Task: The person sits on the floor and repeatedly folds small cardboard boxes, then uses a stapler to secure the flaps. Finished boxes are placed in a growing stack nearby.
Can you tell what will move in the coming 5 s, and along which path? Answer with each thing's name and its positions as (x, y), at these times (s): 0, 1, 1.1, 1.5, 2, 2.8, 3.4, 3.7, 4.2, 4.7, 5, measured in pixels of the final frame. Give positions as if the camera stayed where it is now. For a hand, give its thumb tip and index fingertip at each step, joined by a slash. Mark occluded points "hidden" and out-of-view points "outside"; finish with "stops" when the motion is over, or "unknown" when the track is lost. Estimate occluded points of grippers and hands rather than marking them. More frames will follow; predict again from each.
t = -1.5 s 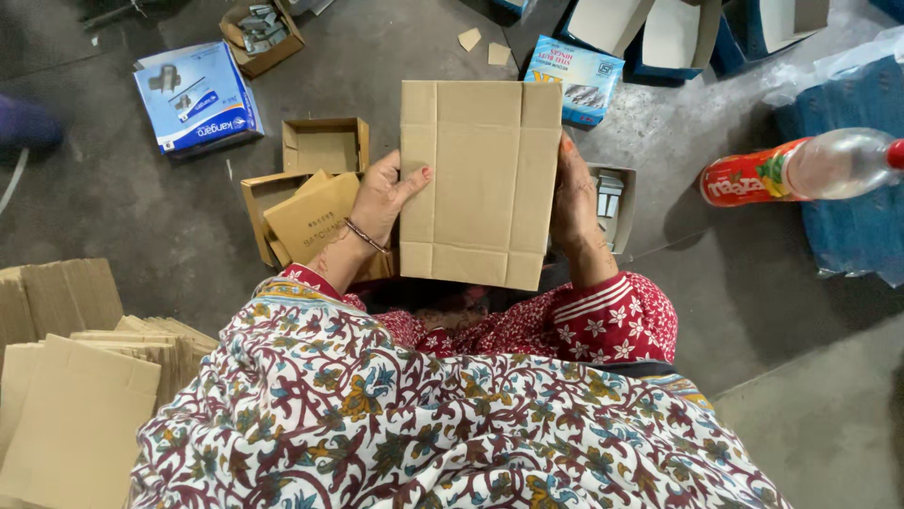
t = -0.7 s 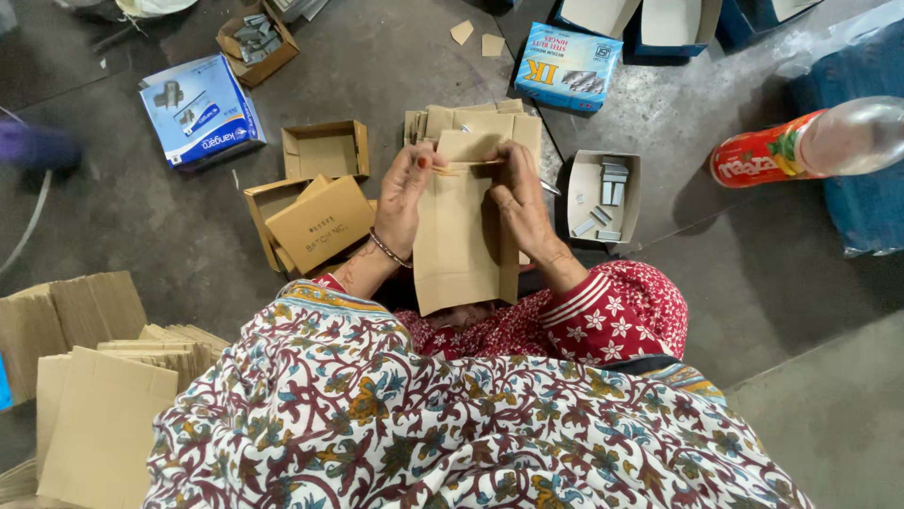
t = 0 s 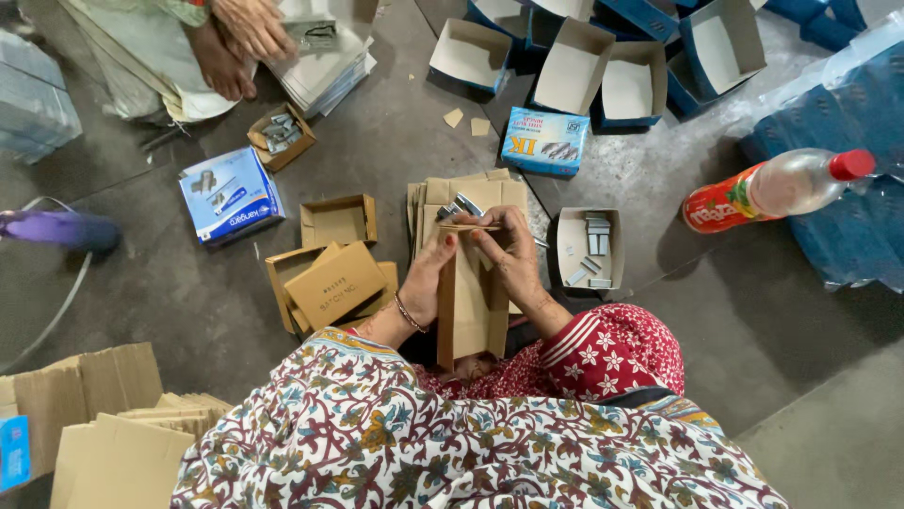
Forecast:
brown cardboard box blank: (472, 290) (395, 260) (391, 259) (377, 257) (387, 258) (389, 255) (371, 243) (379, 247) (378, 248) (378, 249) (362, 231)
metal plier stapler: (463, 209) (479, 227) (476, 235) (463, 263) (464, 263) (456, 270) (445, 280) (443, 294) (441, 298) (429, 296) (445, 278)
left hand: (449, 237)/(467, 222) (350, 220)/(378, 195) (349, 223)/(373, 194) (360, 250)/(367, 208) (399, 278)/(393, 226) (411, 278)/(406, 229) (380, 264)/(379, 210) (401, 281)/(395, 225) (397, 287)/(393, 228) (397, 284)/(399, 225) (388, 250)/(376, 185)
right hand: (472, 232)/(481, 221) (483, 261)/(504, 224) (480, 255)/(482, 246) (488, 307)/(449, 299) (479, 311)/(453, 315) (457, 318)/(439, 313) (474, 339)/(429, 317) (477, 352)/(430, 316) (475, 348)/(443, 307) (428, 346)/(426, 338) (445, 316)/(428, 283)

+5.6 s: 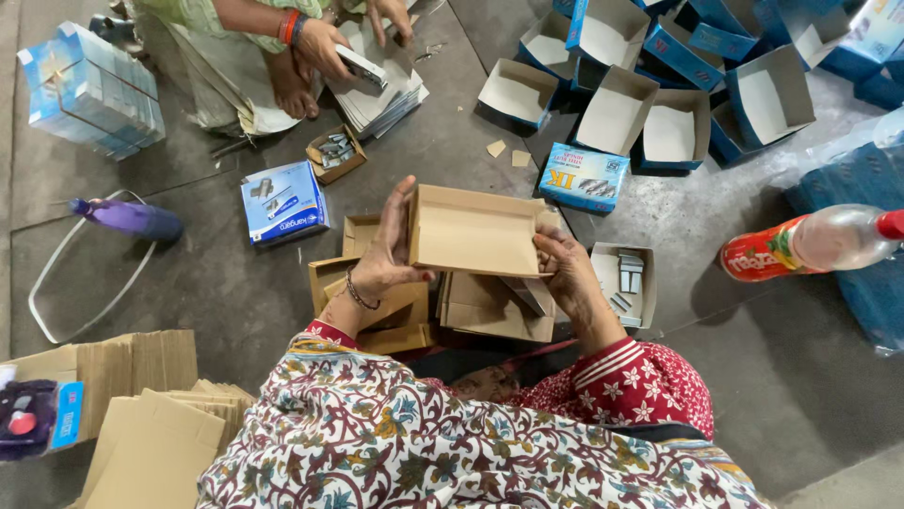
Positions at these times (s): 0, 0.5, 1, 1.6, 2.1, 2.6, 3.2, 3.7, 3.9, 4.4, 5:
brown cardboard box blank: (477, 232) (478, 285) (497, 313) (491, 288) (482, 305) (485, 307) (470, 293) (433, 265) (416, 259) (398, 258) (414, 265)
metal plier stapler: (528, 294) (528, 294) (528, 294) (528, 294) (528, 294) (528, 294) (528, 294) (499, 256) (513, 256) (481, 290) (483, 293)
left hand: (434, 283)/(412, 176) (462, 288)/(475, 223) (480, 289)/(511, 263) (462, 276)/(477, 246) (465, 281)/(468, 241) (475, 251)/(491, 243) (449, 246)/(482, 260) (400, 218)/(431, 215) (381, 217)/(410, 206) (387, 264)/(400, 221) (420, 294)/(423, 244)
right hand: (533, 226)/(522, 216) (508, 270)/(501, 256) (523, 264)/(503, 240) (533, 243)/(517, 233) (489, 276)/(504, 259) (504, 262)/(515, 259) (522, 245)/(523, 230) (500, 283)/(519, 250) (530, 258)/(498, 263) (497, 327)/(462, 331) (490, 330)/(469, 337)

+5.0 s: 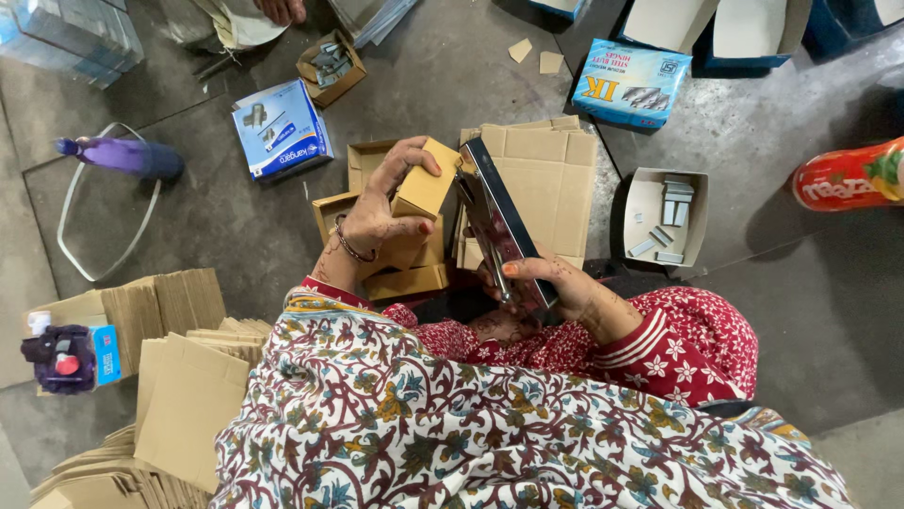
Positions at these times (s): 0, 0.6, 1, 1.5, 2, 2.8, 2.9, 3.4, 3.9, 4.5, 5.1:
brown cardboard box blank: (421, 202) (428, 202) (425, 200) (412, 195) (420, 201) (356, 230) stops
brown cardboard box blank: (540, 195) (540, 195) (540, 195) (540, 195) (540, 195) (540, 195) (540, 195) (506, 234) (471, 218) (426, 262) (391, 304)
metal plier stapler: (503, 226) (503, 229) (492, 232) (478, 253) (474, 253) (560, 155) (560, 157) (547, 160) (572, 148) (546, 150) (518, 152)
left hand: (431, 233)/(433, 174) (446, 242)/(442, 179) (440, 228)/(437, 172) (416, 220)/(419, 163) (427, 244)/(431, 184) (453, 220)/(440, 185) (481, 221)/(476, 178) (507, 233)/(514, 187) (486, 162)/(487, 141) (482, 176)/(488, 156) (497, 172)/(507, 170)
right hand: (511, 268)/(488, 274) (514, 283)/(482, 264) (511, 293)/(471, 258) (513, 314)/(459, 283) (494, 317)/(467, 291) (529, 185)/(559, 164) (532, 183)/(550, 165) (521, 189)/(544, 164) (539, 182)/(571, 153) (567, 158)/(571, 117) (525, 192)/(534, 171)

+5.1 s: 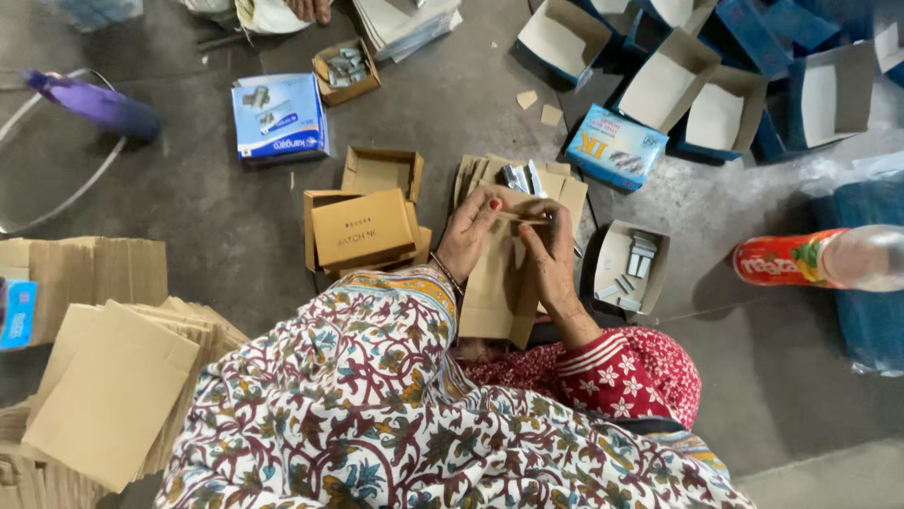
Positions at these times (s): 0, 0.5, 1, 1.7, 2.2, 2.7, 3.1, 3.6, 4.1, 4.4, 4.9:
brown cardboard box blank: (503, 269) (511, 278) (493, 268) (436, 197) (461, 214) (468, 212) (451, 215) (455, 216) (454, 166) (512, 201) (518, 274)
metal plier stapler: (525, 181) (525, 181) (532, 188) (520, 245) (504, 248) (493, 258) (483, 268) (454, 284) (516, 222) (520, 203) (520, 203)
left hand: (498, 202)/(506, 202) (505, 218)/(518, 196) (490, 205)/(513, 201) (400, 191)/(420, 141) (435, 228)/(448, 176) (443, 262)/(452, 194) (431, 260)/(445, 196) (431, 265)/(450, 203) (415, 232)/(395, 98) (448, 251)/(432, 121) (475, 254)/(516, 213)
right hand: (520, 225)/(531, 208) (525, 222)/(539, 214) (534, 202)/(549, 176) (533, 302)/(486, 278) (504, 302)/(470, 302) (498, 324)/(466, 287) (481, 334)/(447, 294) (437, 344)/(437, 337) (509, 266)/(535, 219) (546, 209)/(528, 208) (534, 250)/(514, 237)

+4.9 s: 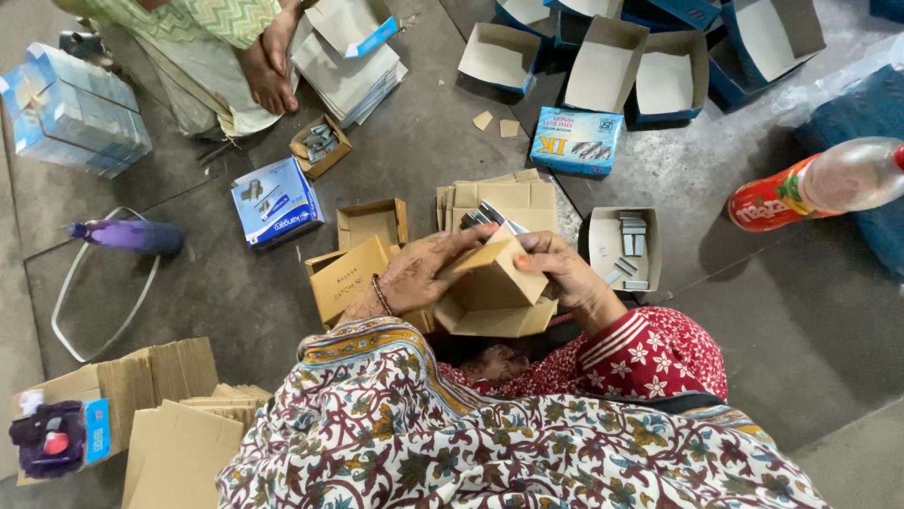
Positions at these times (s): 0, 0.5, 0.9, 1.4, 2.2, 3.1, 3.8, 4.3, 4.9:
brown cardboard box blank: (494, 287) (483, 266) (479, 284) (492, 284) (425, 253) (418, 257) (408, 254) (404, 253) (392, 251)
metal plier stapler: (492, 219) (492, 219) (492, 219) (492, 219) (499, 234) (488, 261) (475, 270) (460, 299) (460, 302)
left hand: (463, 277)/(488, 229) (460, 250)/(471, 219) (459, 253)/(455, 217) (465, 236)/(490, 237) (371, 214)/(412, 196) (411, 246)/(419, 215) (418, 281)/(423, 233) (410, 277)/(417, 235) (404, 268)/(405, 225)
right hand: (516, 258)/(497, 251) (546, 215)/(511, 198) (482, 261)/(491, 228) (500, 239)/(505, 237) (506, 270)/(525, 231) (512, 287)/(479, 300) (492, 327)/(470, 309) (490, 359)/(442, 324) (472, 354)/(447, 329)

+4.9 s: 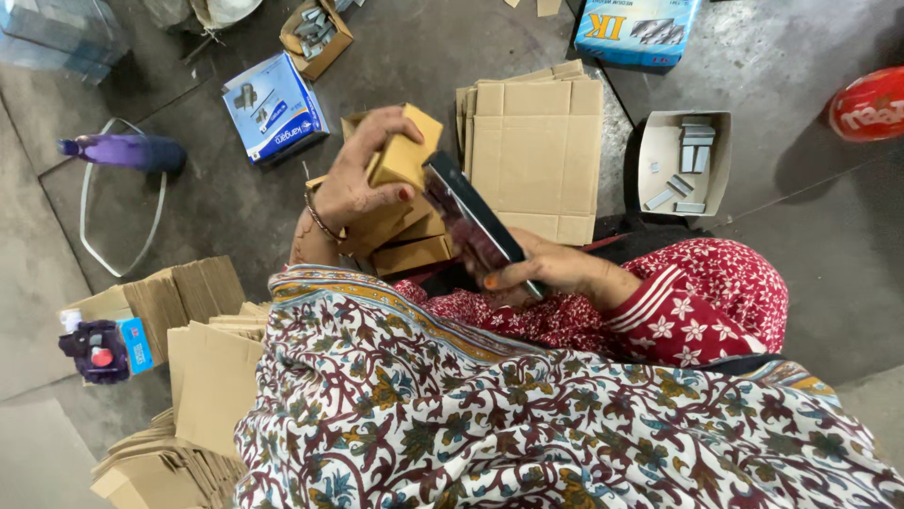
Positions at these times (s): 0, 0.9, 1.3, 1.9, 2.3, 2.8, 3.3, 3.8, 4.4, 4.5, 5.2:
brown cardboard box blank: (395, 170) (324, 203) stops
brown cardboard box blank: (534, 160) (534, 160) (534, 160) (534, 160) (534, 160) (541, 173) (529, 164) (449, 93) (519, 205) (522, 219) (523, 241)
metal plier stapler: (477, 226) (549, 112) (544, 112) (578, 93) (564, 96) (553, 102) (589, 85) (565, 144) (551, 141) (548, 140) (530, 136)
left hand: (410, 190)/(412, 135) (504, 188)/(497, 145) (501, 165)/(473, 105) (502, 163)/(497, 131) (500, 170)/(497, 134) (496, 183)/(488, 118) (490, 158)/(498, 155) (409, 131)/(406, 113) (449, 159)/(444, 133) (445, 165)/(458, 149) (471, 179)/(478, 128)
right hand: (491, 284)/(464, 255) (538, 161)/(569, 120) (529, 157)/(562, 116) (544, 129)/(574, 100) (536, 134)/(578, 89) (522, 141)/(557, 106) (556, 126)/(568, 105) (530, 153)/(553, 96) (553, 132)/(549, 106) (551, 147)/(539, 124) (504, 171)/(518, 159)

